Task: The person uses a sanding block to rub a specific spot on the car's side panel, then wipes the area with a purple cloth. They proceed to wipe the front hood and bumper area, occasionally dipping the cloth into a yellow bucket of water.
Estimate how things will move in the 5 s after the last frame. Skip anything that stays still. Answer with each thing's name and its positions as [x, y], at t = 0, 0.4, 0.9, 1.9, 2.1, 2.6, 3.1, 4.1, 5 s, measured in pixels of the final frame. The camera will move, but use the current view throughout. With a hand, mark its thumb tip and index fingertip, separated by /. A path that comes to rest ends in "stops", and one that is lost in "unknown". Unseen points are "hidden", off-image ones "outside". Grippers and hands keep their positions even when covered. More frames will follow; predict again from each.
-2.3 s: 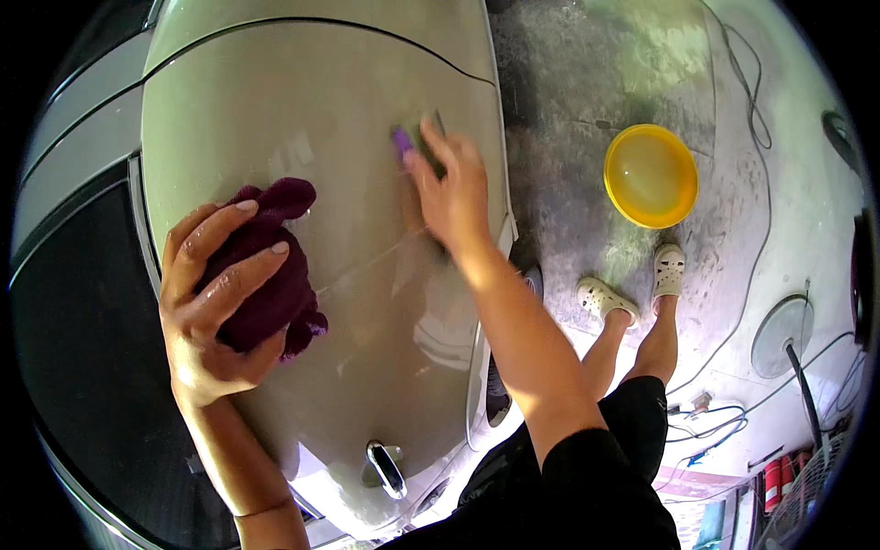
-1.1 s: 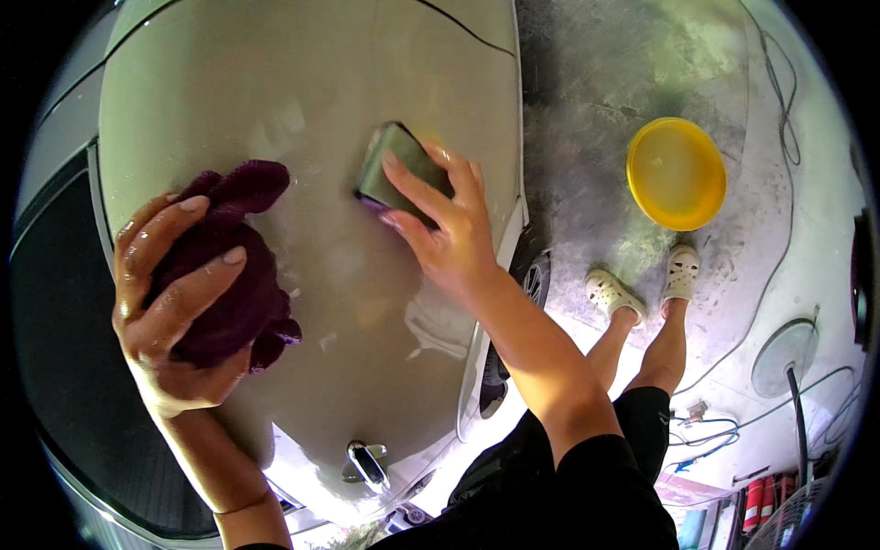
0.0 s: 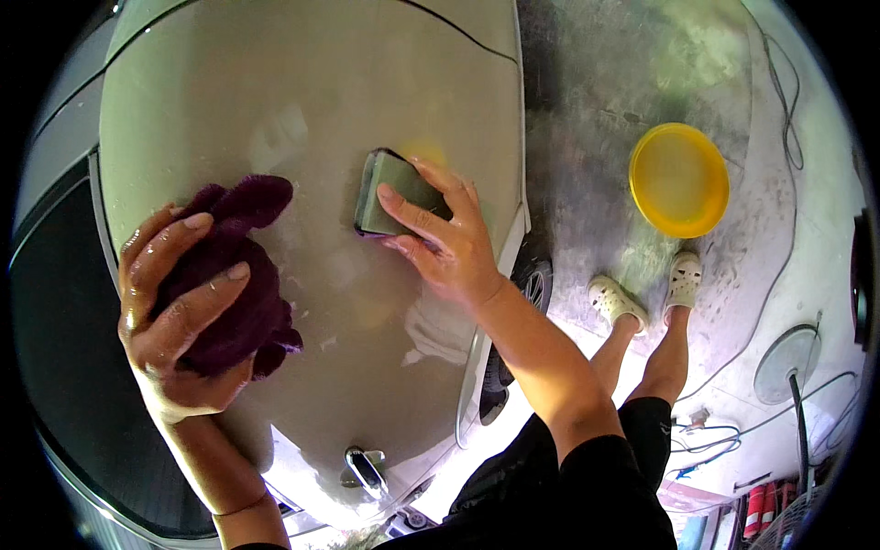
purple cloth: [231, 278] [247, 286] [253, 298] [254, 286] [252, 287] [253, 280] [252, 286] [250, 275] [254, 286]
sanding block with purple sandpaper: [399, 198] [449, 256] [441, 282] [434, 249] [432, 226] [455, 167] [441, 253] [454, 194] [444, 287]
left hand: [242, 351]/[246, 279] [251, 356]/[253, 277] [253, 341]/[263, 275] [258, 353]/[261, 283] [260, 351]/[262, 282] [260, 344]/[267, 272] [260, 349]/[265, 278] [252, 347]/[261, 275] [251, 351]/[261, 277]
right hand: [402, 258]/[398, 210] [436, 275]/[446, 233] [442, 217]/[469, 199] [426, 198]/[454, 166] [417, 192]/[447, 157] [435, 125]/[462, 98] [437, 196]/[464, 167] [438, 184]/[458, 147] [434, 250]/[454, 213]

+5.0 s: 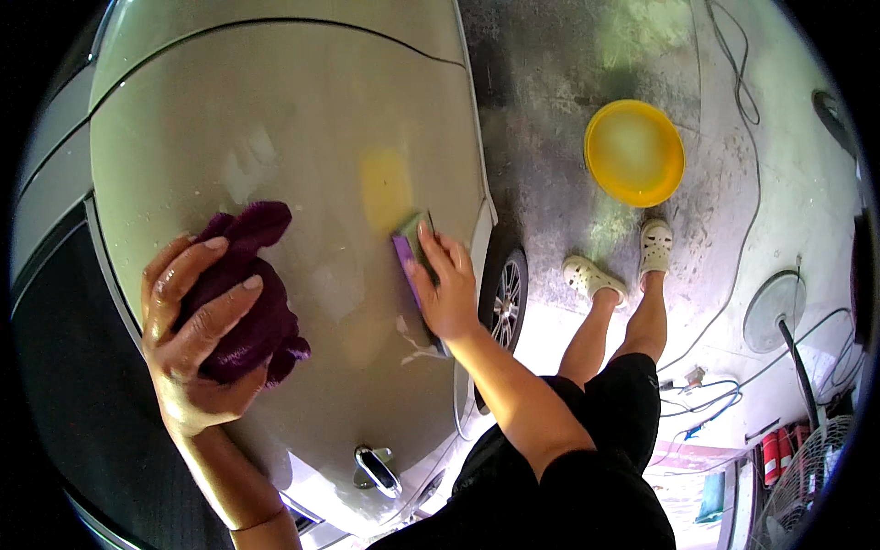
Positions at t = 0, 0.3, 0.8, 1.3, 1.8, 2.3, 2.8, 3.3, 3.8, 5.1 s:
sanding block with purple sandpaper: [419, 279] [418, 226] [417, 280] [416, 277] [409, 269] [406, 266] [400, 284] [418, 259] [412, 263] [407, 258]
right hand: [406, 246]/[419, 209] [405, 212]/[420, 174] [398, 248]/[412, 209] [399, 256]/[416, 217] [391, 235]/[411, 198] [387, 242]/[406, 205] [386, 249]/[406, 213] [395, 227]/[417, 192] [390, 236]/[408, 199] [385, 239]/[404, 198]

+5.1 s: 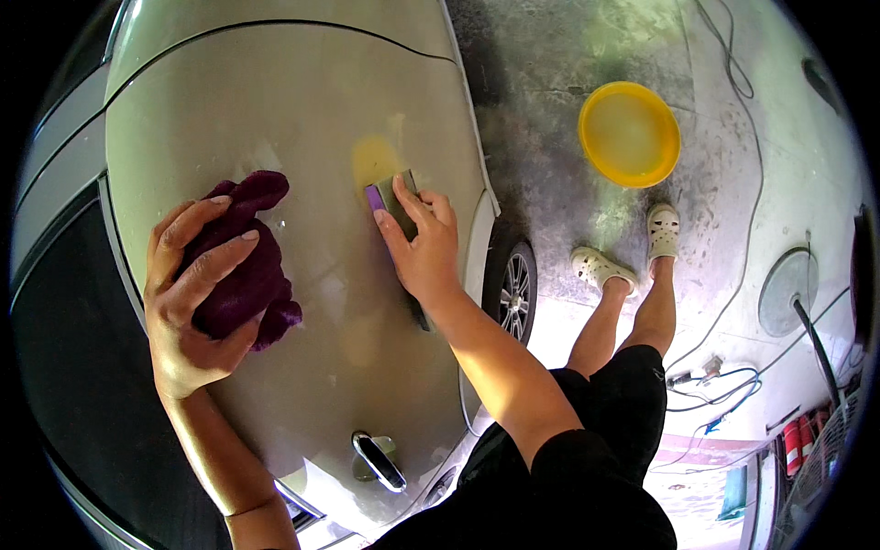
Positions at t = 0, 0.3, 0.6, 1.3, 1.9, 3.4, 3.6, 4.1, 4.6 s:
sanding block with purple sandpaper: [403, 245] [407, 243] [411, 256] [414, 241] [387, 230] [392, 213] [411, 212] [394, 213] [393, 218]
right hand: [380, 227]/[396, 187] [386, 226]/[402, 190] [391, 234]/[407, 200] [394, 217]/[409, 185] [365, 223]/[376, 182] [376, 158]/[398, 134] [384, 161]/[405, 137] [373, 165]/[392, 139] [374, 164]/[397, 138]

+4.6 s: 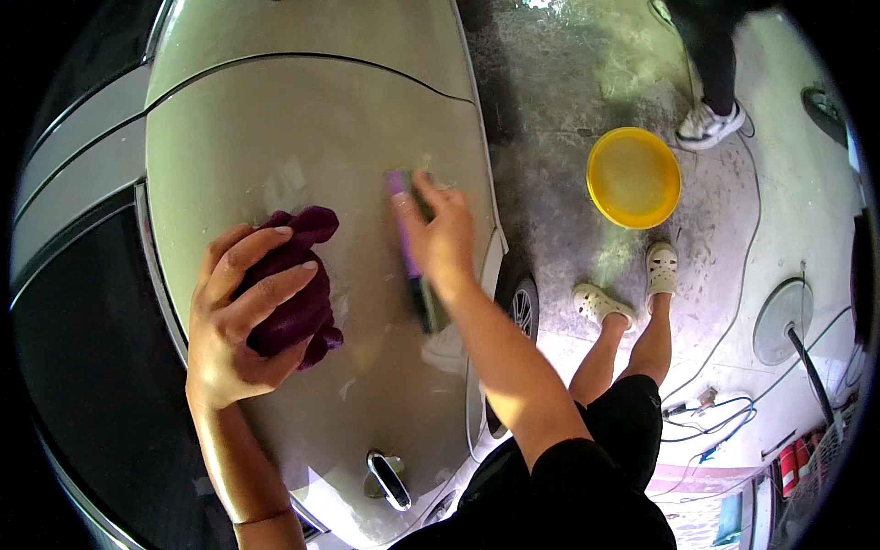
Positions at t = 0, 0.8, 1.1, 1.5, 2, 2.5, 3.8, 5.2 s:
sanding block with purple sandpaper: [418, 250] [427, 245] [420, 241] [427, 295] [427, 235] [434, 240] [435, 209] [440, 289]
right hand: [405, 198]/[426, 174] [407, 198]/[428, 173] [400, 199]/[422, 172] [413, 262]/[430, 231] [413, 217]/[426, 182] [419, 225]/[428, 190] [412, 197]/[424, 160] [432, 257]/[446, 226]

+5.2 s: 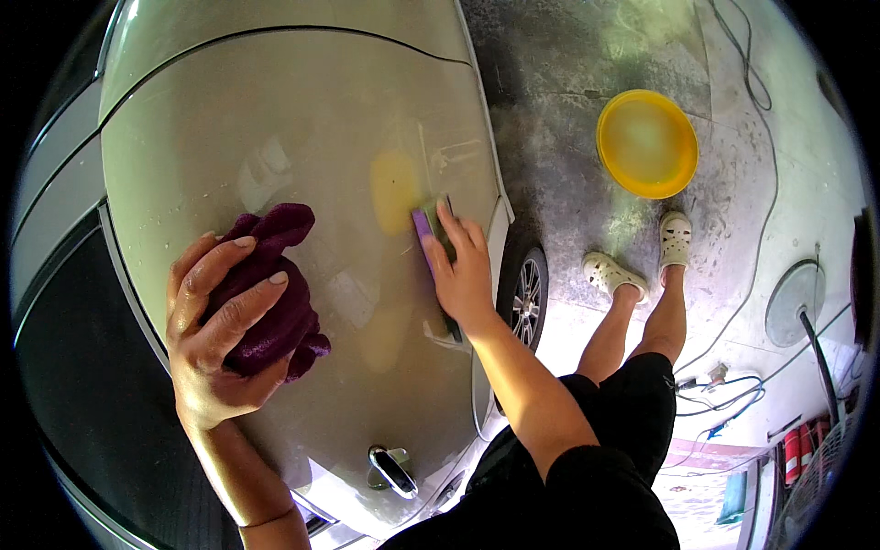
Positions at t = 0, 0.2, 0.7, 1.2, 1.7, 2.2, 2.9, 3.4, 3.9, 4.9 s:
purple cloth: [270, 296] [267, 285] [419, 153] [605, 143] [601, 142] [600, 136] [603, 124] stops
sanding block with purple sandpaper: [440, 269] [478, 279] [634, 190] [634, 170] [636, 149] [635, 146] [636, 137] stops
left hand: [274, 352]/[280, 281] [277, 341]/[280, 268] [452, 190]/[445, 155] [614, 152]/[577, 125] [388, 144]/[320, 149] [427, 176]/[373, 167] [375, 152]/[303, 162] [423, 187]/[372, 180] [304, 142]/[223, 176] [449, 206]/[410, 175]
right hand: [429, 235]/[444, 201] [471, 251]/[485, 216] [621, 156]/[616, 131] [609, 111]/[587, 128] [612, 126]/[590, 119] [610, 118]/[590, 116] [614, 109]/[595, 99] stops

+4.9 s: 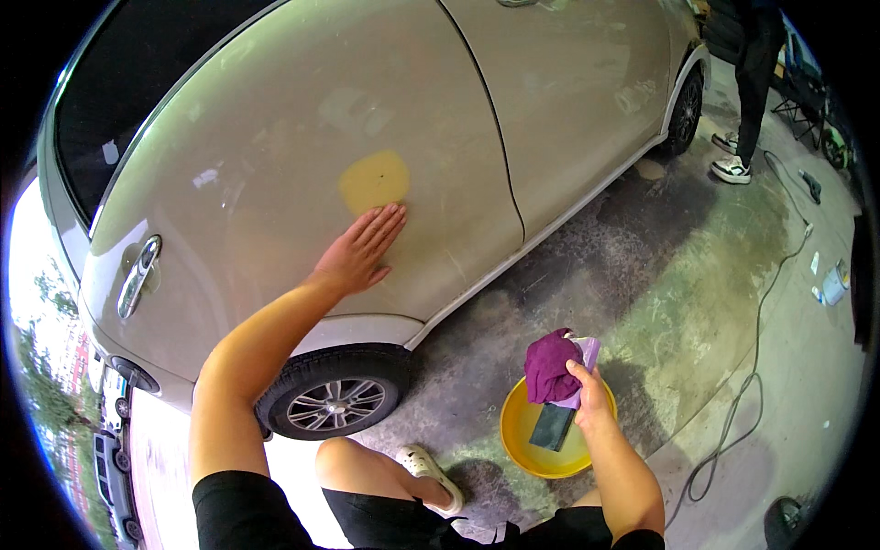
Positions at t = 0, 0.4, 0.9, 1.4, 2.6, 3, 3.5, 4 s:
left hand: [392, 267]/[403, 217] [403, 228]/[411, 171] [360, 312]/[372, 264] [372, 218]/[360, 161] [355, 261]/[349, 205] [408, 218]/[414, 162] [390, 197]/[374, 138] [385, 250]/[369, 197]

